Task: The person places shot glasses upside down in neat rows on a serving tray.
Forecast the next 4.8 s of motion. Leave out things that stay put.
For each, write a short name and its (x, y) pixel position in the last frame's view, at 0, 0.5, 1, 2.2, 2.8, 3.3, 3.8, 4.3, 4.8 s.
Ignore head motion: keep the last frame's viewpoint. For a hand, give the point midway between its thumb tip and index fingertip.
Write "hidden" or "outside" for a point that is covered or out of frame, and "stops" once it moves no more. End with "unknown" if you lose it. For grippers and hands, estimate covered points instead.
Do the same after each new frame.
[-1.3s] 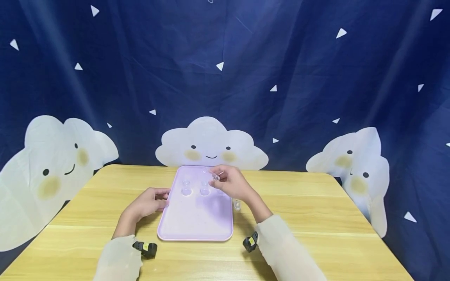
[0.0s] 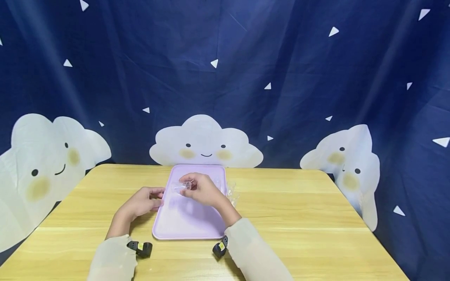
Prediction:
clear shot glass: (184, 187) (184, 188) (183, 191) (179, 200) (178, 202) stops
right hand: (178, 189) (178, 191) (178, 195) (176, 203) (175, 203) (176, 199) (188, 187) (208, 183) (224, 186)

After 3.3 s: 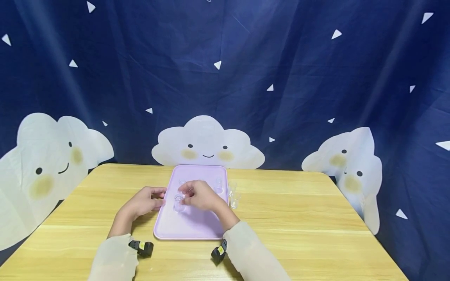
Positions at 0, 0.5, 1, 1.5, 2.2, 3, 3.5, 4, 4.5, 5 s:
clear shot glass: (233, 201) (233, 201) (233, 201) (233, 201) (233, 201) (235, 199) (235, 199) (232, 197) (223, 198) (216, 199)
right hand: (178, 199) (190, 187) (209, 184) (225, 186) (235, 198) (235, 206) (234, 206) (229, 205) (221, 204) (213, 203)

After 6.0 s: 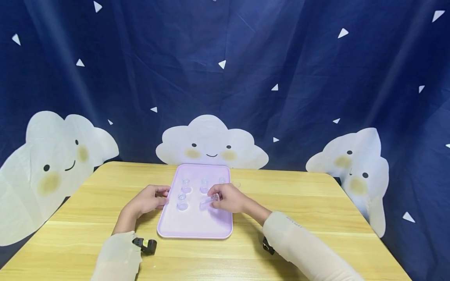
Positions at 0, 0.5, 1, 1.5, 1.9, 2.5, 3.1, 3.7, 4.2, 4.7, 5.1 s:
right hand: (208, 202) (205, 202) (202, 204) (202, 204) (202, 205) (205, 202) (218, 193) (229, 188) (236, 186) stops

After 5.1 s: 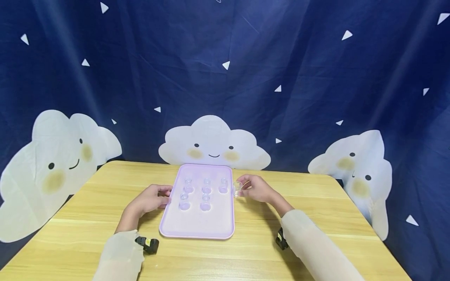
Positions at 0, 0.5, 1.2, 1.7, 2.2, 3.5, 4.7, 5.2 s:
clear shot glass: (238, 189) (239, 188) (240, 189) (240, 189) (236, 192) (229, 199) (224, 202) (224, 202)
right hand: (237, 189) (235, 191) (238, 192) (237, 193) (232, 196) (226, 203) (223, 204) (222, 205)

